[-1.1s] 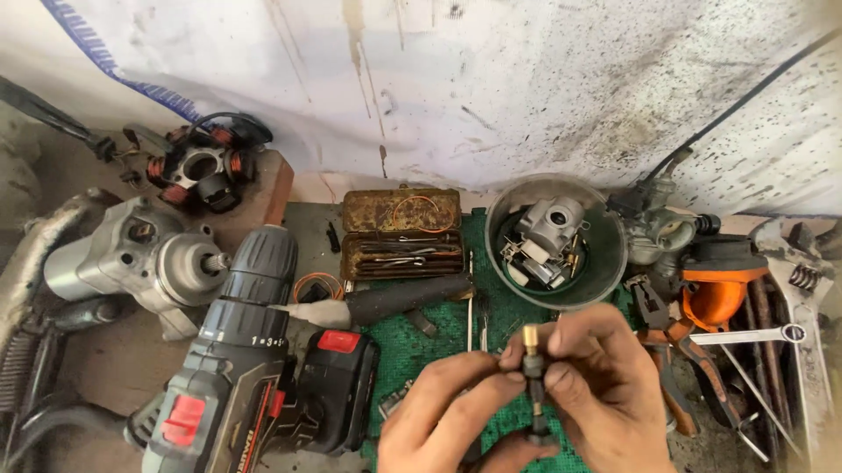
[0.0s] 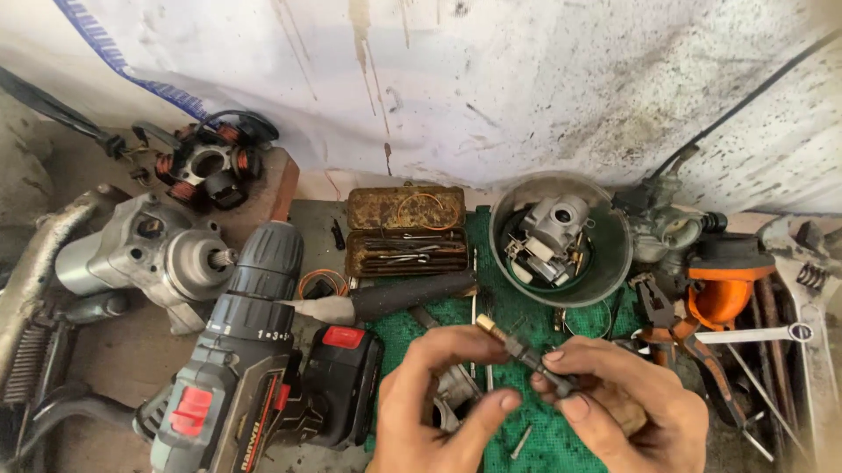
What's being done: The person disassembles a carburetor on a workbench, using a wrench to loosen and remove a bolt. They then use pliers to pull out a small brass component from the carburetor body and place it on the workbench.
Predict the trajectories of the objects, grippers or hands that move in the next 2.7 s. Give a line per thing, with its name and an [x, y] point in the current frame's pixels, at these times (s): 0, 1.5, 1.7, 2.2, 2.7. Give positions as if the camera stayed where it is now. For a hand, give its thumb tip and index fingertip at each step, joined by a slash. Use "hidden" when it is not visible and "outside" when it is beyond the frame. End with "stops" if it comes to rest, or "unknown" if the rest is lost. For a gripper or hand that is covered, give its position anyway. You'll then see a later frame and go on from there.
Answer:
black choke plunger with brass tip: [522, 353] [504, 381] [501, 376] [515, 383] [543, 378]
left hand: [513, 395]/[484, 349] [477, 352]/[466, 380] [469, 342]/[468, 381] [491, 347]/[484, 385] [536, 389]/[525, 361]
right hand: [576, 397]/[567, 360] [526, 398]/[530, 384] [517, 395]/[526, 367] [549, 390]/[549, 402] [564, 399]/[573, 387]

